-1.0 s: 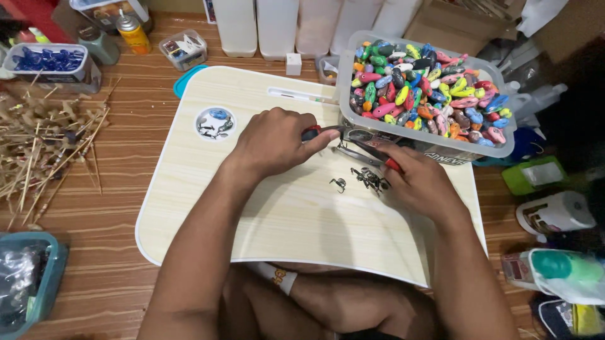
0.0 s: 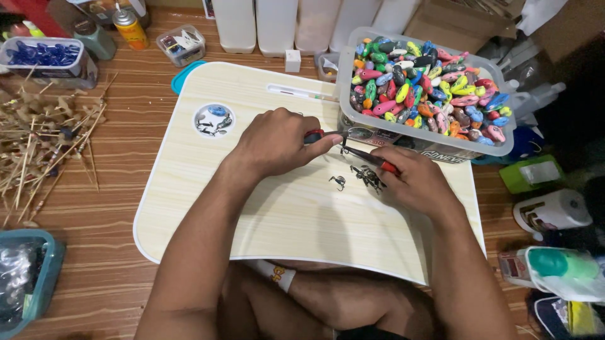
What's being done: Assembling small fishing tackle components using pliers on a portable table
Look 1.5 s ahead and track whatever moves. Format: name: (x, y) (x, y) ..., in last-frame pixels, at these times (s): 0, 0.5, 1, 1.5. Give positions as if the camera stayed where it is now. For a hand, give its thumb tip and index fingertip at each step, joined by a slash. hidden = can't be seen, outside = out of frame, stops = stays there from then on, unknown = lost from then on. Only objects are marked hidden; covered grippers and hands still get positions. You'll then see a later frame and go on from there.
red-handled long-nose pliers: (378, 161) (382, 163) (375, 158) (355, 162)
pliers with red and dark blue handles: (319, 136) (321, 136) (313, 114) (318, 117)
small black fishing hook with swivel: (344, 144) (348, 144) (340, 107) (347, 116)
left hand: (332, 142)/(310, 144) (337, 141)/(317, 145) (327, 116)/(305, 128) (334, 116)/(310, 131)
right hand: (383, 176)/(371, 157) (385, 176)/(374, 162) (372, 169)/(370, 121) (354, 177)/(359, 129)

